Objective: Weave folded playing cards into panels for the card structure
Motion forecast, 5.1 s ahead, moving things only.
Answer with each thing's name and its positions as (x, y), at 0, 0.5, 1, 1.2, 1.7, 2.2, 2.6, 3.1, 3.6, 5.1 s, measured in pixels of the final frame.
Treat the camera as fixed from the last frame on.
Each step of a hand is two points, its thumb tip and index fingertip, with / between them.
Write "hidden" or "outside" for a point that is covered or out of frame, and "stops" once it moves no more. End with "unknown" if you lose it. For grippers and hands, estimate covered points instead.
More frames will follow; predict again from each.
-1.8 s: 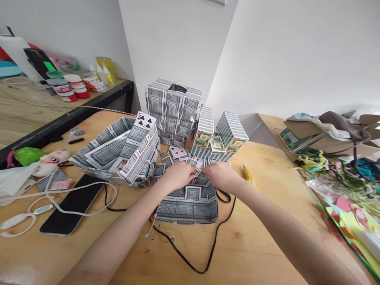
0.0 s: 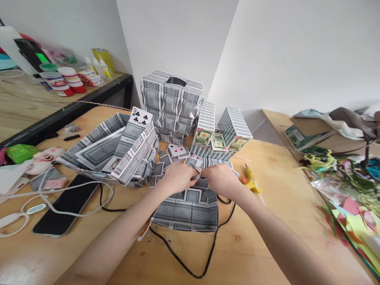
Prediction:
left hand: (197, 180)/(192, 180) (196, 180)/(191, 181) (197, 181)/(192, 181) (197, 181)/(193, 180) (196, 181)/(193, 182) (196, 180)/(195, 180) (198, 181)/(197, 179) (197, 179)/(198, 179) (196, 180)/(197, 180) (189, 165)/(194, 165)
right hand: (211, 179)/(207, 180) (208, 179)/(206, 182) (210, 179)/(208, 183) (209, 179)/(208, 183) (211, 182)/(208, 184) (208, 179)/(200, 178) (215, 179)/(209, 181) (215, 179)/(209, 181) (222, 174)/(215, 173) (200, 168)/(198, 165)

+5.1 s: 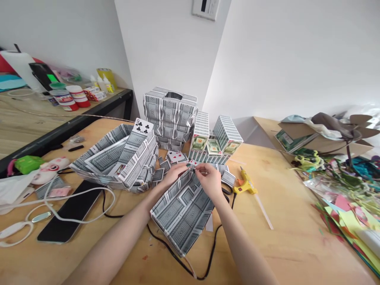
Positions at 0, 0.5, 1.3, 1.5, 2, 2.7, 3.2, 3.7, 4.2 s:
woven playing-card tray: (183, 210) (185, 213) (186, 217) (185, 218) (183, 214) (185, 211) stops
right hand: (198, 171)/(196, 168) (200, 168)/(197, 169) (207, 167)/(204, 167) (195, 198)/(189, 196) (189, 197)/(184, 197) (203, 174)/(199, 172) (202, 173)/(197, 171) stops

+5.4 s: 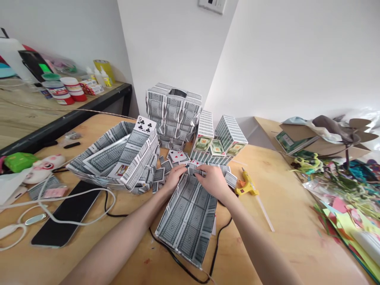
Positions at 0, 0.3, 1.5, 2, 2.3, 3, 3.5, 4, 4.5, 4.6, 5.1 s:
woven playing-card tray: (188, 217) (194, 215) (196, 214) (196, 214) (197, 214) (196, 215) (198, 217) (200, 218) (198, 217) stops
left hand: (187, 168)/(191, 169) (185, 166)/(194, 170) (189, 168)/(199, 173) (189, 167)/(199, 172) (189, 168)/(200, 171) (190, 168)/(199, 167) (189, 167)/(199, 168) (188, 167)/(200, 170) (192, 182)/(197, 176) (189, 184)/(195, 176) (191, 180)/(192, 179)

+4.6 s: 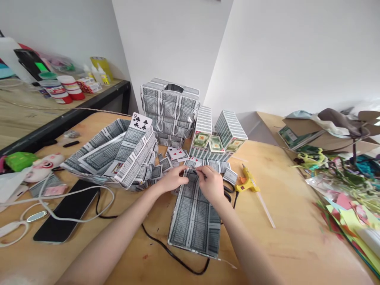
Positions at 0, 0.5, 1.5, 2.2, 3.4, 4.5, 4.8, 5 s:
woven playing-card tray: (195, 213) (196, 213) (195, 214) (199, 215) (193, 218) stops
left hand: (188, 181)/(194, 173) (189, 178)/(191, 176) (188, 177)/(194, 173) (188, 178)/(193, 177) (187, 181)/(189, 161) (187, 182)/(195, 164) (187, 182)/(195, 165) (187, 183)/(194, 167)
right hand: (200, 172)/(195, 172) (199, 173)/(193, 173) (200, 177)/(193, 179) (197, 175)/(191, 176) (194, 171)/(188, 175) (194, 175)/(187, 174) (196, 175)/(188, 172) (199, 175)/(194, 177)

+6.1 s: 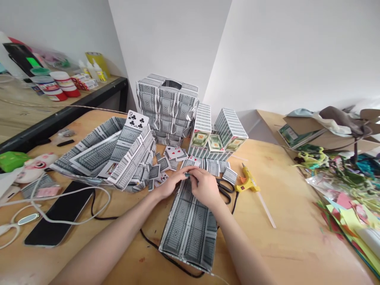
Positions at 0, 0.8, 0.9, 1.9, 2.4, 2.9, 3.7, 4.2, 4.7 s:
small folded playing card: hidden hidden hidden hidden hidden hidden (163, 157) (181, 154) (190, 162)
left hand: (185, 178)/(197, 169) (187, 175)/(195, 169) (187, 175)/(194, 171) (186, 179)/(196, 171) (185, 178)/(195, 170) (185, 174)/(195, 175) (161, 169)/(167, 160) (178, 158)/(177, 150) (186, 164)/(189, 156)
right hand: (194, 177)/(188, 177) (199, 180)/(190, 172) (207, 179)/(198, 173) (198, 176)/(189, 175) (196, 176)/(189, 174) (196, 176)/(192, 177) (214, 166)/(211, 174) (203, 173)/(196, 161) (196, 175)/(191, 168)

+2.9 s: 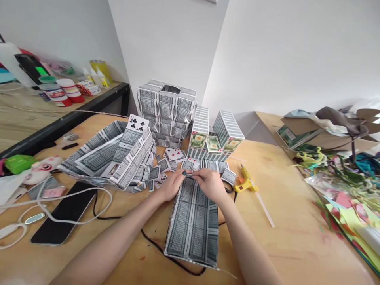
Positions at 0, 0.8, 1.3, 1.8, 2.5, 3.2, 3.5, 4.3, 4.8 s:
woven playing-card tray: (194, 219) (193, 218) (193, 218) (193, 218) (191, 214) (189, 215) stops
small folded playing card: hidden (163, 158) (180, 155) (188, 162) (217, 171) (208, 170) (204, 172) (202, 174) (196, 174)
left hand: (183, 174)/(193, 175) (160, 170)/(167, 161) (177, 158)/(176, 151) (184, 164)/(187, 157) (180, 174)/(185, 174) (185, 175)/(190, 176) (188, 176)/(190, 177) (188, 176)/(190, 178) (185, 178)/(190, 174)
right hand: (194, 176)/(190, 177) (211, 166)/(209, 173) (201, 172)/(194, 161) (194, 175)/(189, 169) (220, 170)/(216, 170) (213, 170)/(208, 169) (213, 173)/(205, 171) (210, 173)/(203, 172) (204, 176)/(198, 176)

